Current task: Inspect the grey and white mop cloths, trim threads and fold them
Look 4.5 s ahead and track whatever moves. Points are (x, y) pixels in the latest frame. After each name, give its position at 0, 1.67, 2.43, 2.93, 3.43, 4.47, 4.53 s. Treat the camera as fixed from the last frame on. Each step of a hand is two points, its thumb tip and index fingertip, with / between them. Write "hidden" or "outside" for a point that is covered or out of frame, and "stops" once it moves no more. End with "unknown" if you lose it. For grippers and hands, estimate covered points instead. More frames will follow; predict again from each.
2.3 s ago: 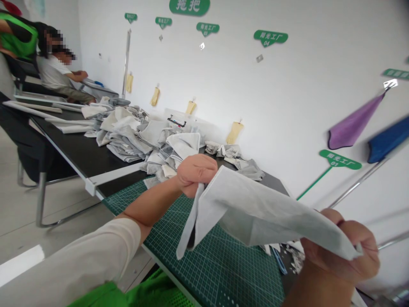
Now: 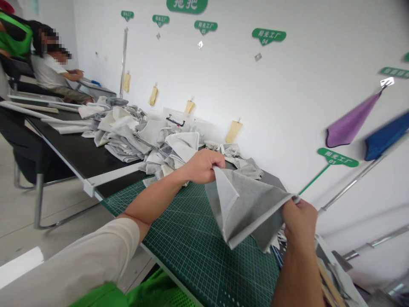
grey and white mop cloth: (249, 205) (260, 206) (278, 215) (249, 224) (231, 219) (248, 213) (246, 212)
left hand: (223, 173)/(215, 173) (220, 178)/(218, 177) (214, 164)/(213, 165) (218, 154)/(216, 157) (231, 173)/(229, 180) (217, 158)/(216, 163) (219, 161)/(217, 166)
right hand: (282, 198)/(281, 202) (309, 194)/(308, 196) unknown

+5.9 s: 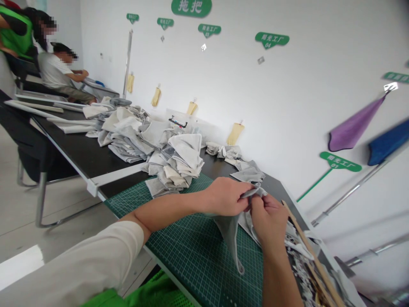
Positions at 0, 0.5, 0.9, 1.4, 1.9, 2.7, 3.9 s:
grey and white mop cloth: (233, 226) (229, 228) (228, 229) (230, 239) (240, 246) (255, 258) (247, 250)
left hand: (249, 200)/(251, 197) (250, 205)/(261, 188) (250, 207)/(262, 187) (249, 227)/(263, 187) (246, 206)/(250, 205) (219, 258)/(232, 262) (247, 214)/(237, 214)
right hand: (255, 195)/(251, 205) (261, 196)/(257, 205) (259, 191)/(256, 206) (261, 192)/(261, 209) (277, 203)/(282, 224) (276, 208)/(275, 221) (307, 229)/(298, 224)

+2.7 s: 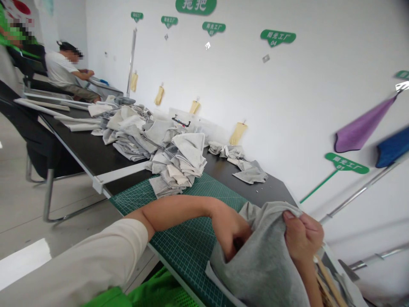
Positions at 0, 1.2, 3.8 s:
grey and white mop cloth: (262, 260) (254, 252) (250, 214)
left hand: (226, 259)/(239, 264) (255, 216)/(244, 216) (242, 194)/(244, 192)
right hand: (284, 210)/(282, 223) (317, 233)/(306, 227) (301, 211)/(305, 195)

